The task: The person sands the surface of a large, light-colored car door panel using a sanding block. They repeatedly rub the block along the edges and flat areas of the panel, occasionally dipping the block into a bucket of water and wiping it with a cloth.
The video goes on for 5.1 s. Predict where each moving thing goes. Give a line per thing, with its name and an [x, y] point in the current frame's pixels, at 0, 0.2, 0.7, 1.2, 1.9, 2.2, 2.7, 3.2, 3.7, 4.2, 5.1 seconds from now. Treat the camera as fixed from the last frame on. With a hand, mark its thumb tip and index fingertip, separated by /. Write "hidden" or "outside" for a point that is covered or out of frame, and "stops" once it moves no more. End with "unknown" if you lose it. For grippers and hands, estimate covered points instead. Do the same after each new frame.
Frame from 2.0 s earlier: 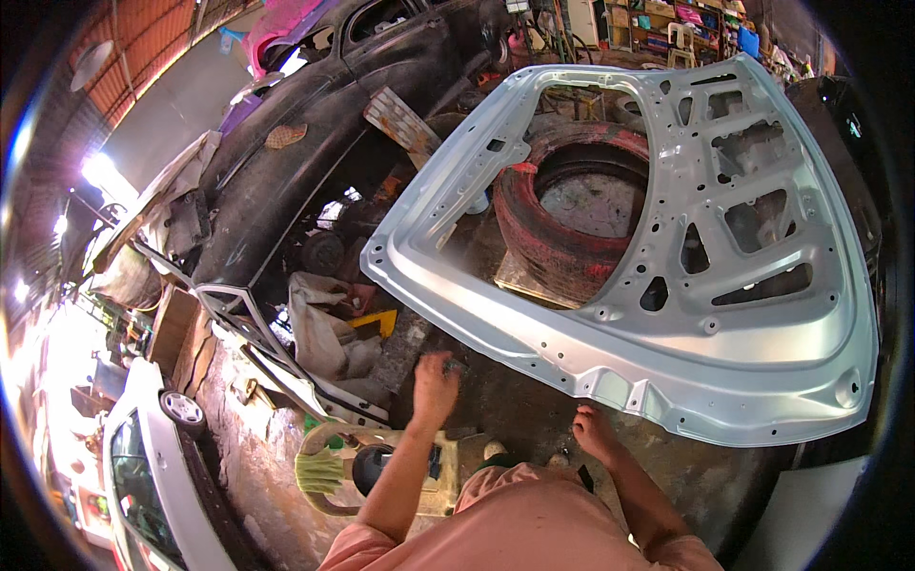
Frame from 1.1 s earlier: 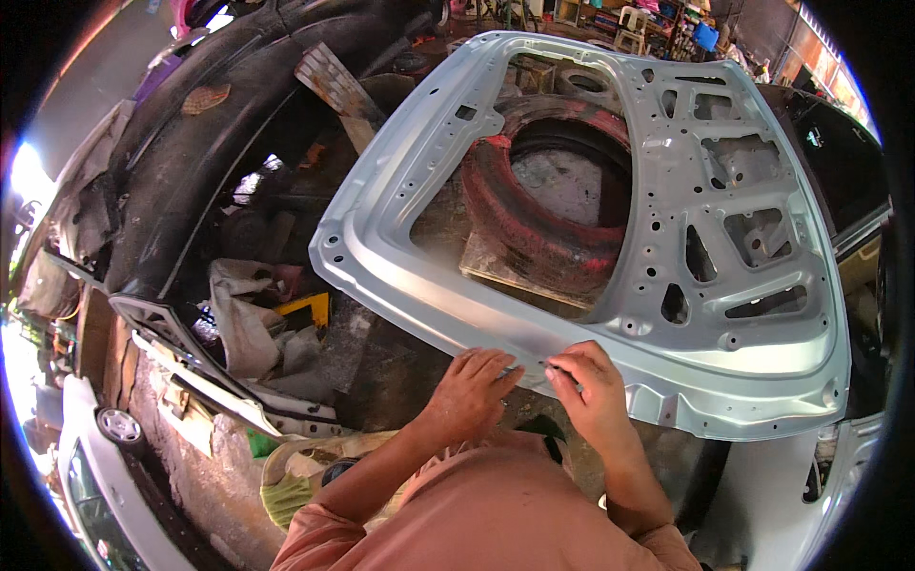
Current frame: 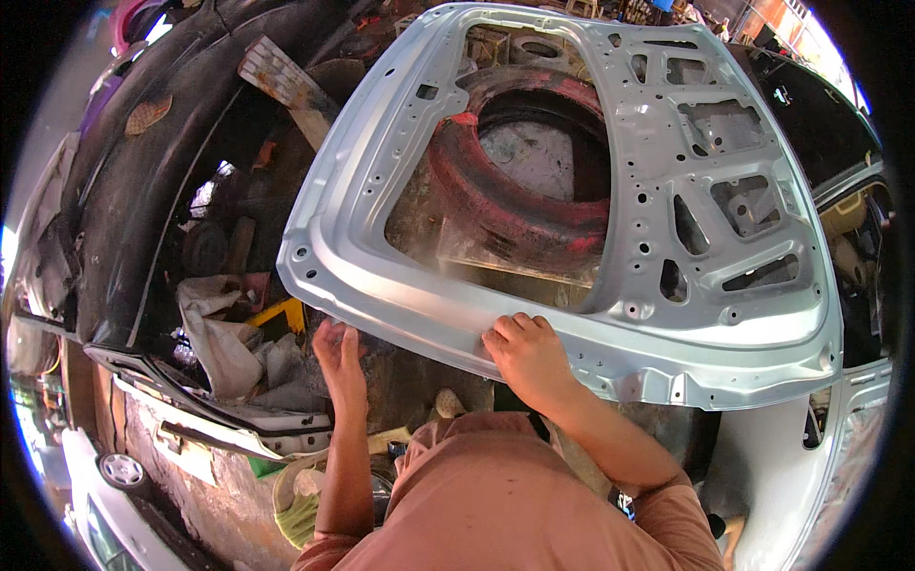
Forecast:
small dark gray sanding block: [493, 337] hidden hidden hidden [557, 360] [586, 359] [599, 356] [595, 353] [555, 357] hidden hidden
left hand: [347, 333]/[333, 319] [351, 312]/[348, 303] [357, 309]/[354, 301] [356, 311]/[353, 302] [352, 313]/[347, 304] [371, 338]/[351, 311] [525, 412]/[515, 362] [517, 406]/[514, 359] [413, 354]/[407, 329] [379, 341]/[389, 344] [382, 322]/[401, 322]
right hand: [498, 354]/[498, 347] [494, 359]/[494, 352] [486, 364]/[484, 348] [526, 375]/[521, 359] [565, 374]/[563, 360] [589, 346]/[584, 341] [603, 340]/[598, 335] [595, 344]/[594, 334] [561, 365]/[559, 355] [570, 374]/[564, 361] [514, 354]/[505, 341]

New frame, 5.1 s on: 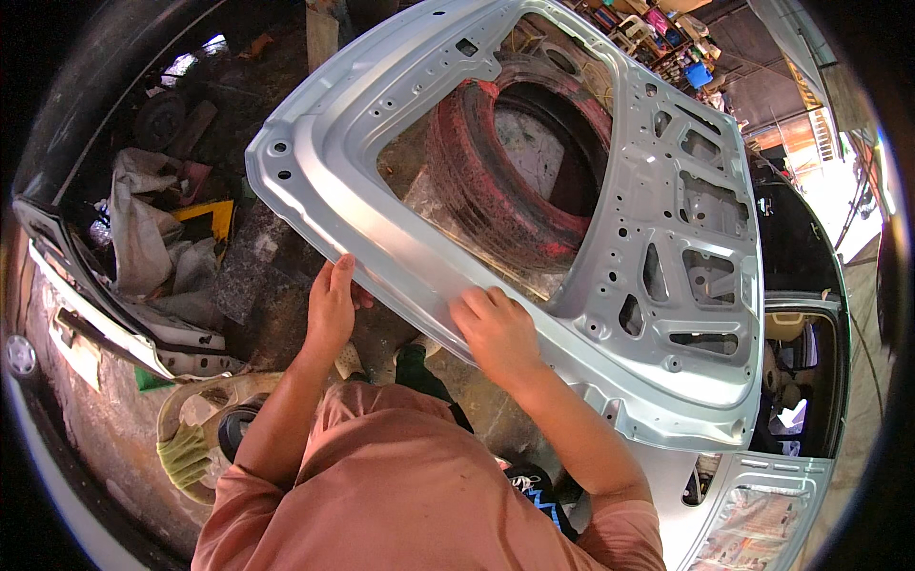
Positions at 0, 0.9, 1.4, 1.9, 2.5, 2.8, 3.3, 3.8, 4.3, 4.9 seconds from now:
small dark gray sanding block: hidden hidden hidden hidden hidden hidden hidden hidden [508, 384] [575, 437]
left hand: [343, 254]/[360, 261] [346, 252]/[363, 265] [352, 254]/[366, 265] [353, 257]/[369, 268] [358, 258]/[371, 276] [360, 260]/[374, 275] [361, 259]/[375, 278] [324, 259]/[318, 265] [375, 251]/[336, 211] [475, 320]/[427, 285]
right hand: [474, 333]/[470, 318] [453, 319]/[449, 304] [463, 325]/[458, 310] [486, 338]/[480, 323] [455, 307]/[448, 295] [373, 245]/[369, 237] [387, 253]/[379, 244] [463, 312]/[456, 304] [502, 393]/[506, 384] [567, 435]/[577, 428]

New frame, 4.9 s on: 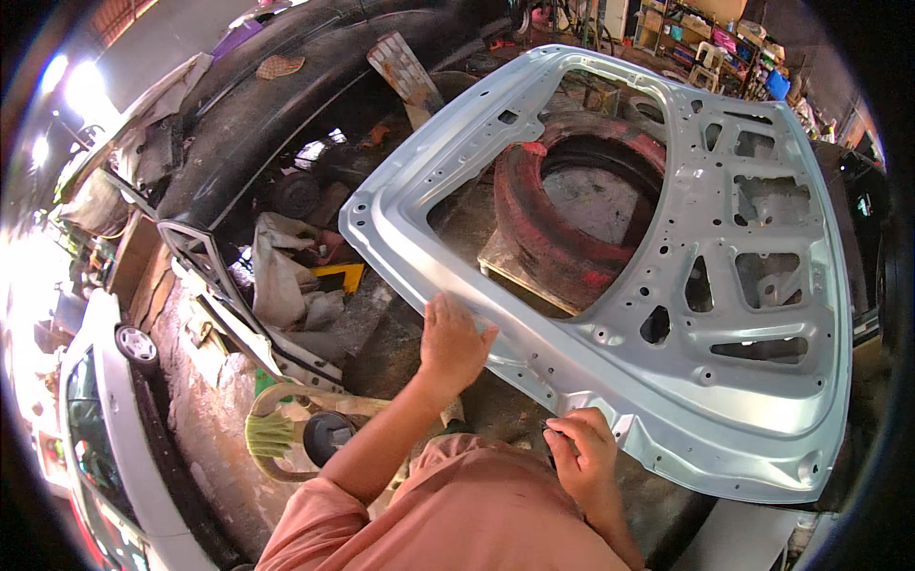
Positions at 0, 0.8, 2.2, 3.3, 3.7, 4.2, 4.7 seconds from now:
small dark gray sanding block: [553, 435] [566, 427] [417, 328] [461, 321] [441, 306] [381, 257] [441, 303]
left hand: [494, 329]/[454, 299] [456, 342]/[449, 313] [415, 332]/[412, 323] [427, 334]/[450, 323] [412, 317]/[432, 305] [377, 280]/[392, 269] [410, 308]/[424, 299]
right hand: [547, 433]/[553, 423] [557, 433]/[563, 421] [432, 331]/[437, 324] [479, 373]/[487, 346] stops

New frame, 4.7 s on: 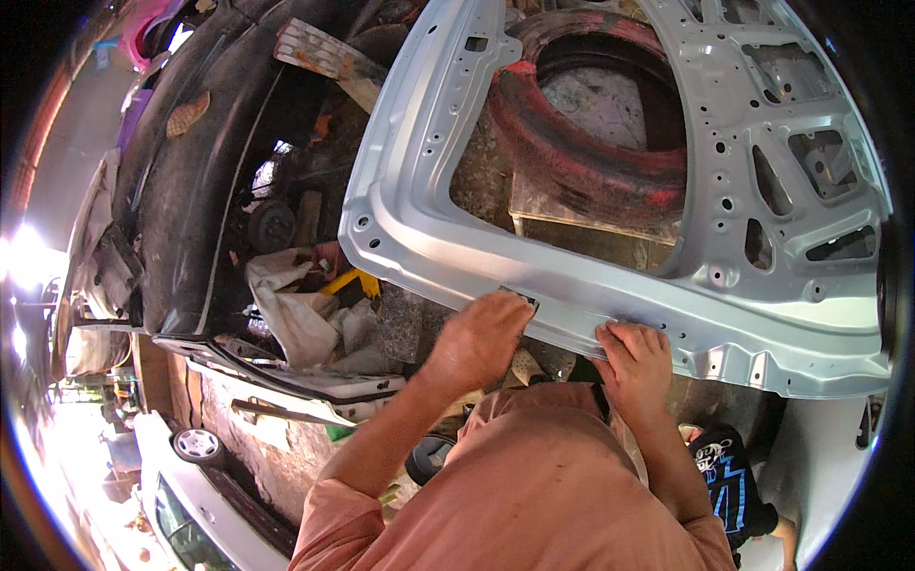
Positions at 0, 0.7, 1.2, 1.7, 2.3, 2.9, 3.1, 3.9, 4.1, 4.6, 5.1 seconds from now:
small dark gray sanding block: [522, 300] [519, 292] [568, 311] [501, 287] [544, 305] [588, 323] [454, 277] [527, 305] [621, 327] [598, 329] [625, 338]
left hand: [488, 321]/[498, 303] [503, 318]/[514, 297] [536, 329]/[549, 311] [481, 308]/[494, 294] [439, 304]/[451, 285] [554, 340]/[568, 321] [462, 302]/[468, 285] [534, 333]/[539, 307] [602, 350]/[608, 331] [587, 360]/[608, 335] [600, 360]/[618, 339]
right hand: [598, 364]/[603, 332] [596, 363]/[600, 331] [596, 364]/[601, 332] [598, 363]/[602, 330] [598, 364]/[602, 332] [596, 363]/[606, 337] [597, 362]/[611, 343] [727, 395]/[733, 362] [730, 383]/[731, 355] stops

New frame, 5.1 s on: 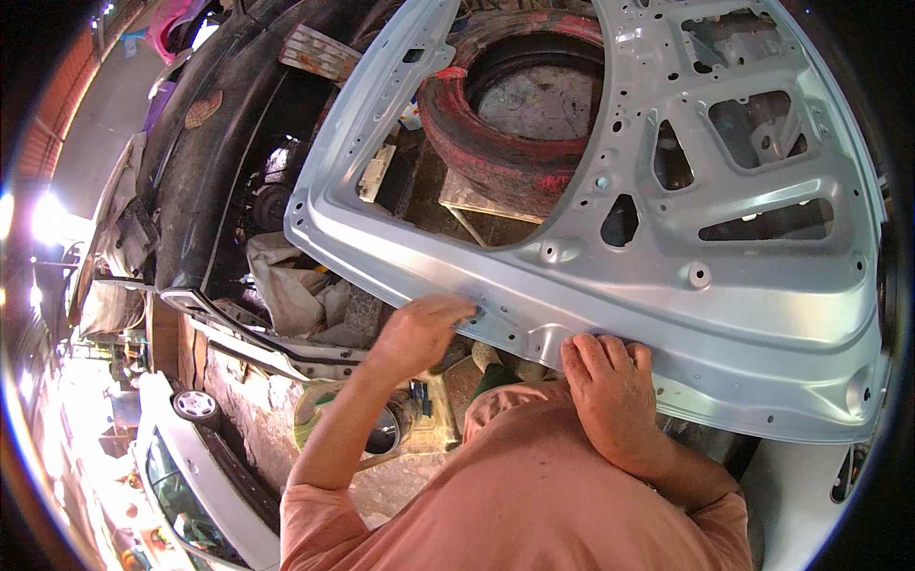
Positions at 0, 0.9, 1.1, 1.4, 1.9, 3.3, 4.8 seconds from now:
small dark gray sanding block: [470, 310] [462, 304] [460, 302] [458, 300] [381, 276] hidden [302, 303]
left hand: [441, 325]/[460, 309] [415, 304]/[428, 291] [409, 305]/[423, 290] [426, 318]/[444, 299] [379, 303]/[396, 286] [381, 300]/[395, 283] [292, 308]/[301, 298]
right hand: [576, 376]/[574, 344] [574, 376]/[570, 345] [575, 376]/[572, 345] [576, 375]/[573, 343] [577, 376]/[574, 343] [582, 376]/[577, 347] [352, 299]/[367, 264]

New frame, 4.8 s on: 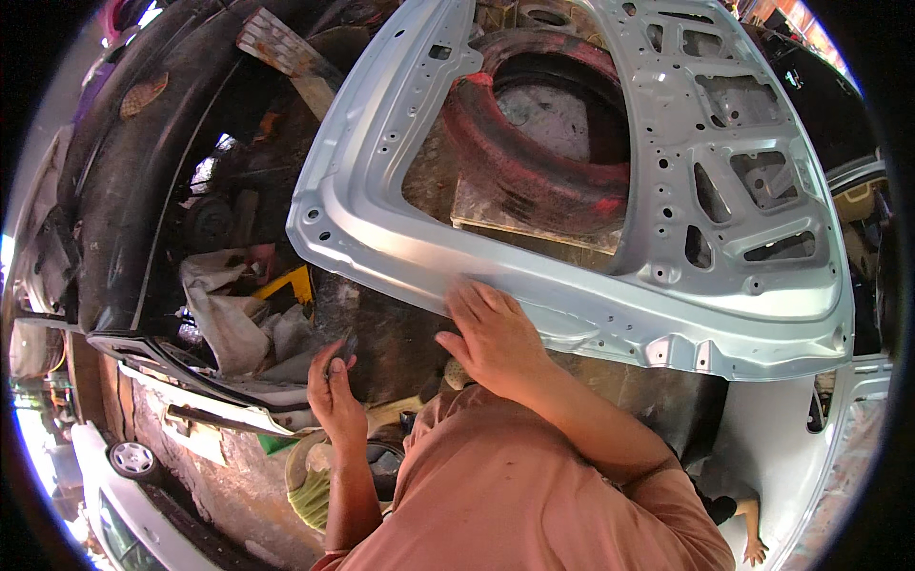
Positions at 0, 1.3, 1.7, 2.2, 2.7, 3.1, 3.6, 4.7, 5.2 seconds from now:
small dark gray sanding block: [345, 351] [377, 333] [383, 334] [393, 334] [375, 365] [389, 372] [394, 370] [567, 366] [617, 369]
left hand: [331, 360]/[339, 343] [365, 341]/[375, 325] [375, 338]/[384, 322] [386, 335]/[393, 321] [376, 362]/[381, 350] [394, 372]/[395, 357] [398, 369]/[402, 355] [490, 354]/[491, 323] [554, 380]/[563, 347]
right hand: [441, 338]/[454, 292] [554, 364]/[566, 329] [502, 354]/[515, 315] [559, 375]/[563, 342] [485, 347]/[484, 323] [396, 307]/[391, 287] [467, 331]/[458, 311] [575, 383]/[586, 374] [610, 388]/[616, 383]

